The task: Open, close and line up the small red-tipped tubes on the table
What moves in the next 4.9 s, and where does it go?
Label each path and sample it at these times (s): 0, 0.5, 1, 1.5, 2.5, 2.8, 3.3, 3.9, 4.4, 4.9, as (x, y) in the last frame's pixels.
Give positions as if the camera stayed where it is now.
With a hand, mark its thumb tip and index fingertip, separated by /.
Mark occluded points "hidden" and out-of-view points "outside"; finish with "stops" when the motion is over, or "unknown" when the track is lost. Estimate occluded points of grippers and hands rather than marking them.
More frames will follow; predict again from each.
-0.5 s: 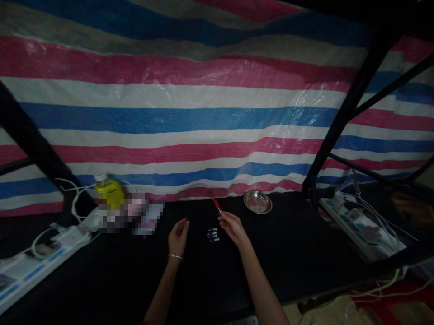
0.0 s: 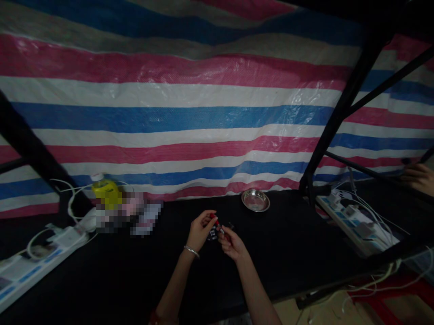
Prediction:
red tube with silver end: (216, 222) (212, 221) (204, 220) (205, 222) stops
small red cap: hidden (226, 232) (231, 233) (240, 225) (239, 226) (239, 226) (237, 227) (236, 228) (235, 233) (235, 233)
left hand: (217, 219)/(216, 213) (211, 222)/(211, 216) (203, 220)/(200, 218) (199, 224)/(201, 222) (198, 224)/(200, 222) (198, 224)/(201, 222) (200, 224)/(203, 222) (200, 223)/(201, 221) (197, 220)/(198, 220) (196, 220)/(196, 218)
right hand: (222, 225)/(218, 229) (224, 222)/(219, 224) (231, 228)/(229, 219) (239, 223)/(240, 217) (239, 224)/(237, 221) (238, 224)/(237, 222) (237, 225)/(235, 222) (237, 226)/(233, 223) (248, 226)/(244, 221) (245, 227)/(242, 221)

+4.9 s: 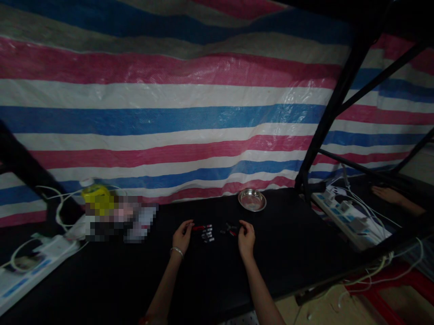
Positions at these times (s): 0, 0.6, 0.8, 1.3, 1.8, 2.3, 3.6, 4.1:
left hand: (192, 223)/(192, 221) (202, 225)/(202, 222) (222, 237)/(223, 228) (224, 246)/(227, 234) (223, 248)/(227, 235) (224, 248)/(227, 237) (221, 246)/(225, 239) (219, 243)/(222, 239)
right hand: (243, 228)/(240, 222) (237, 227)/(235, 225) (236, 227)/(234, 225) (236, 228)/(234, 226) (236, 229)/(234, 227) (235, 230)/(234, 230) (237, 226)/(236, 221) (221, 233)/(222, 231)

